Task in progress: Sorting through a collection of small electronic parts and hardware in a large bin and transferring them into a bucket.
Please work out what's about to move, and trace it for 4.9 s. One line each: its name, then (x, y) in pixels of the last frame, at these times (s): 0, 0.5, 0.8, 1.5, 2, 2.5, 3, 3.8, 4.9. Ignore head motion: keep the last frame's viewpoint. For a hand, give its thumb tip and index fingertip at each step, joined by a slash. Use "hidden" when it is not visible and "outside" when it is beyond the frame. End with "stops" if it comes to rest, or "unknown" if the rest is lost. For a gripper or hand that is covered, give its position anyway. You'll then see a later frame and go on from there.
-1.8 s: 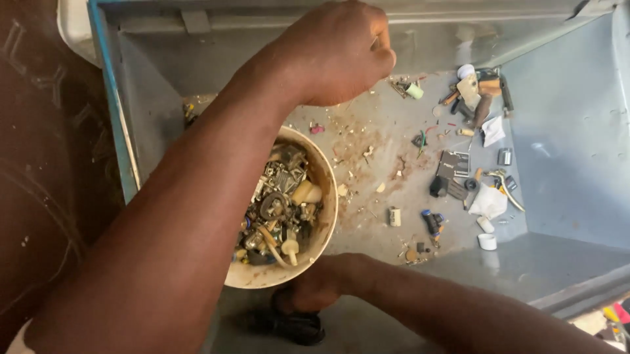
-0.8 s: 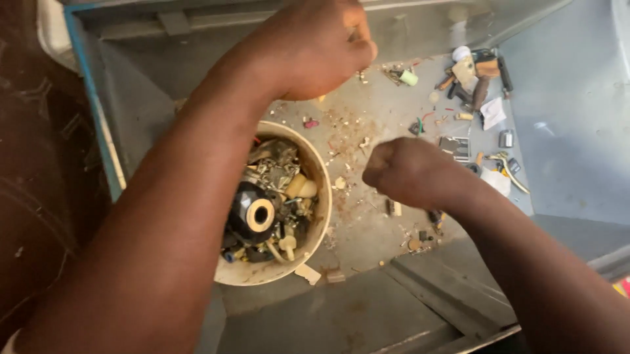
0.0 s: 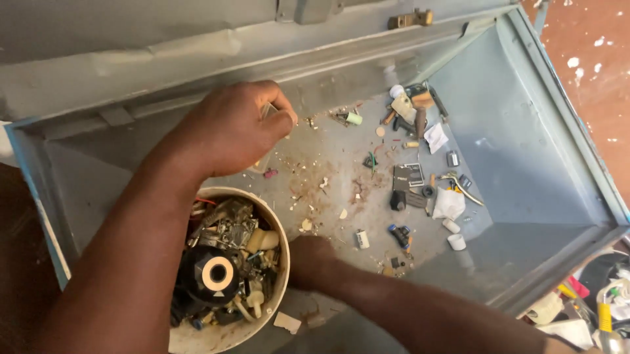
small clear plastic case: (264, 143) (253, 148) (259, 156) (262, 156) (259, 155) (260, 149) (261, 151) (257, 125) (259, 121)
black and blue push fitting: (399, 236) (399, 236) (399, 236) (399, 236) (345, 217) (216, 229) stops
small dark component with green wire: (370, 161) (370, 161) (370, 161) (370, 161) (370, 161) (370, 161) (363, 163) (249, 226) hidden
left hand: (286, 119)/(290, 129) (282, 118)/(280, 126) (291, 123)/(278, 137) (286, 126)/(290, 137) (284, 124)/(287, 133) (283, 126)/(286, 136) (289, 125)/(289, 132) (281, 118)/(281, 125) (278, 121)/(281, 131)
right hand: (287, 271)/(297, 270) (274, 212)/(278, 220) (342, 205)/(365, 212) (397, 223)/(409, 222) (334, 235)/(348, 241) (297, 242)/(274, 221) (366, 172)/(363, 159) (267, 230)/(251, 206) (261, 239)/(260, 224)

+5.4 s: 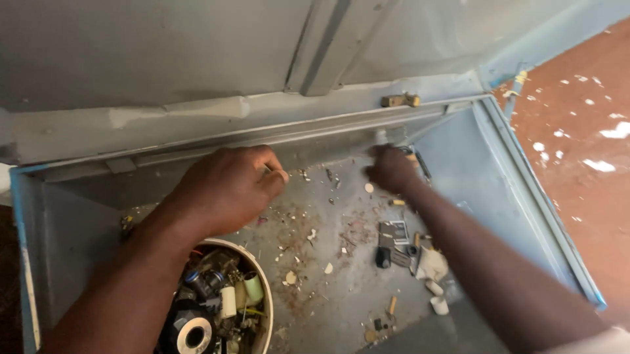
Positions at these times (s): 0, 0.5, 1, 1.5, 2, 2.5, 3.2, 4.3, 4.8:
small clear plastic case: (265, 175) (266, 176) (265, 180) (263, 179) (267, 178) (254, 202) (261, 179) (264, 172) (255, 200)
white plastic cone cap: (388, 157) (388, 157) (388, 157) (388, 157) (368, 188) (207, 304) (224, 280) stops
beige circuit board: (399, 188) (401, 197) (406, 185) (393, 205) hidden hidden (234, 330) (234, 330) hidden
brown wooden block: (421, 190) (421, 190) (421, 190) (421, 190) (421, 190) (421, 190) (393, 196) (369, 203) (234, 326)
right hand: (365, 178)/(365, 163) (400, 198)/(396, 191) (408, 185)/(405, 179) (392, 206)/(387, 194) (364, 195)/(360, 184) (217, 315)/(207, 267) (389, 223)/(394, 185) (360, 213)/(355, 199) (308, 276)/(271, 266)

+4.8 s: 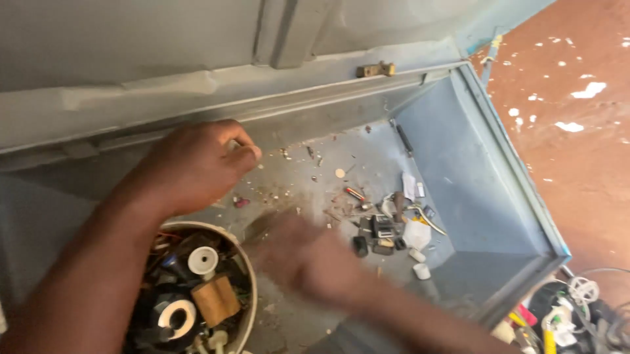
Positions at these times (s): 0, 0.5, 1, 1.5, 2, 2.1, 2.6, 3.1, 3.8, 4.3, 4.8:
small clear plastic case: (226, 177) (227, 182) (232, 150) (231, 139) (222, 167) (223, 177) (223, 177) (217, 180) (199, 179) (221, 184) (227, 183)
translucent plastic cover: hidden (386, 199) (370, 198) (232, 265) (193, 288) stops
short white cable: (429, 220) (429, 220) (429, 220) (429, 220) (429, 220) (429, 220) (402, 214) (438, 218) hidden hidden hidden
left hand: (255, 156)/(250, 164) (258, 156)/(257, 167) (252, 156)/(251, 162) (250, 143)/(248, 148) (253, 149)/(252, 165) (252, 148)/(253, 164) (255, 149)/(254, 164) (257, 153)/(250, 162) (240, 150)/(238, 153) (249, 156)/(253, 165) (253, 156)/(258, 165)
right hand: (289, 250)/(251, 243) (397, 205)/(398, 212) (372, 196)/(372, 197) (245, 266)/(228, 246) (204, 248)/(194, 235) (288, 204)/(279, 199) (409, 217)/(415, 213) (433, 204)/(431, 191) outside (401, 230)/(401, 230) (375, 228)/(369, 207)

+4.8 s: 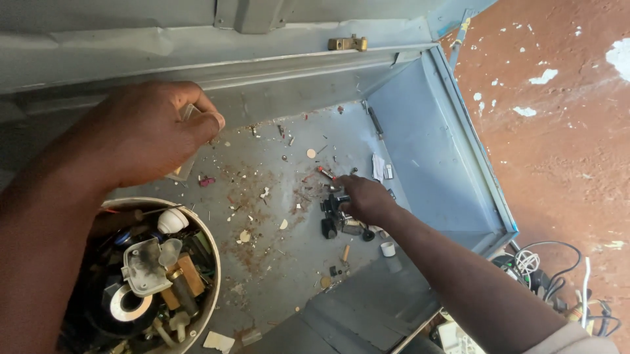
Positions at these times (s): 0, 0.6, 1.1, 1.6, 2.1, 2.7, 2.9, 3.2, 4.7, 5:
right hand: (345, 208)/(340, 188) (344, 207)/(328, 190) (337, 201)/(337, 182) (332, 194)/(329, 183) (197, 275)/(195, 240) (332, 197)/(335, 188) (325, 202)/(335, 195) (314, 203)/(324, 200) (308, 206)/(315, 199) (304, 208)/(309, 201)

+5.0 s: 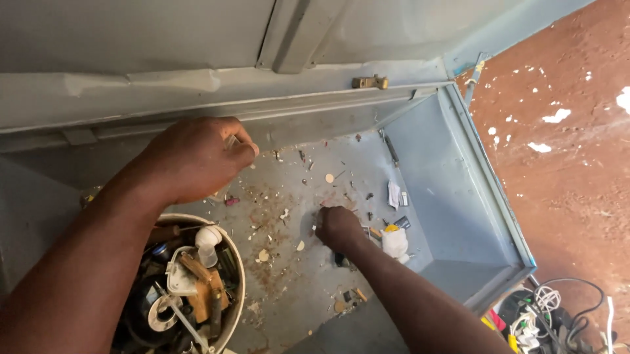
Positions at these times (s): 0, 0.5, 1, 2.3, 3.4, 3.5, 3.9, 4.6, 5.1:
right hand: (321, 231)/(326, 224) (351, 198)/(351, 182) (338, 208)/(334, 205) (322, 221)/(325, 219) (336, 204)/(336, 203) (338, 207)/(339, 207) (334, 213)/(339, 212) (297, 213)/(293, 202) (370, 190)/(371, 191)

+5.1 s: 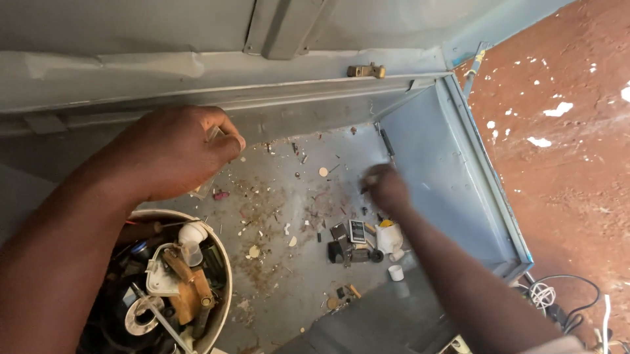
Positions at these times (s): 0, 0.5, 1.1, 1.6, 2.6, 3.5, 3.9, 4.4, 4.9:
folded white paper slip: (380, 184) (373, 181) (357, 179) (145, 286) (153, 270) stops
flat black phone batteries: (357, 231) (357, 231) (357, 231) (357, 231) (357, 231) (357, 231) (357, 231) (344, 225) (329, 217)
right hand: (365, 181)/(366, 183) (371, 190)/(377, 184) (356, 188)/(358, 184) (162, 307)/(151, 272) (361, 209)/(356, 211) (193, 308)/(195, 301) (350, 221)/(356, 215) (338, 229)/(343, 217) (337, 211)/(323, 205)

